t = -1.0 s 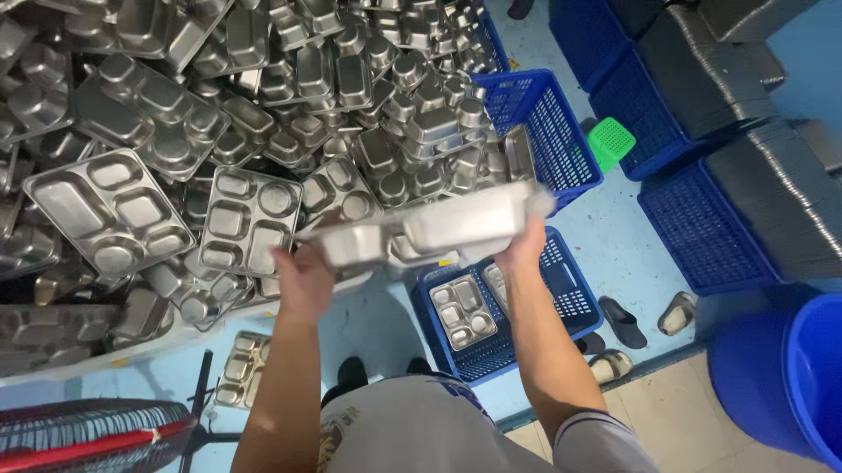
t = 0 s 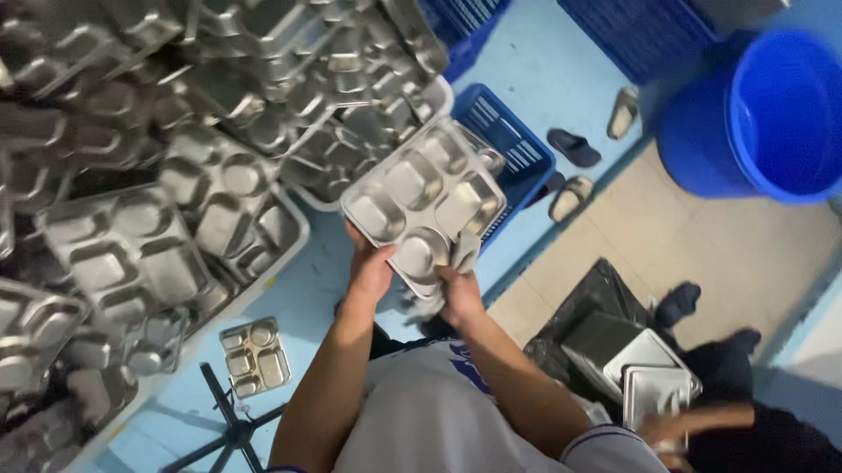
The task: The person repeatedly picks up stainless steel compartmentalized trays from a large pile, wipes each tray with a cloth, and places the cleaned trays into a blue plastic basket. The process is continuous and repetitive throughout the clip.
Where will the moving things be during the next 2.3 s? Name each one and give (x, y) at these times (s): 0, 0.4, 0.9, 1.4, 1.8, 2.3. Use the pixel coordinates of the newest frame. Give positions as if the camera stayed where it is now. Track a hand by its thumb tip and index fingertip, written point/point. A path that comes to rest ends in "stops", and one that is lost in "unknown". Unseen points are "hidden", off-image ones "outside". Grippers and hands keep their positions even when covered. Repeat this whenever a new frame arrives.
steel compartment tray: (421, 204) (463, 243) (405, 201) (451, 166) (480, 139) (503, 187)
grey wiping cloth: (450, 273) (501, 231) (435, 187) (486, 153) (451, 135) (416, 133)
left hand: (384, 247)/(361, 210) (431, 252)/(424, 252) (399, 228)/(389, 233) (454, 213)/(438, 204) (423, 205)/(394, 191) (369, 172)/(326, 143)
right hand: (437, 277)/(436, 259) (506, 244)/(507, 229) (445, 191)/(442, 178) (494, 160)/(490, 141) (455, 149)/(460, 116) (426, 137)/(411, 95)

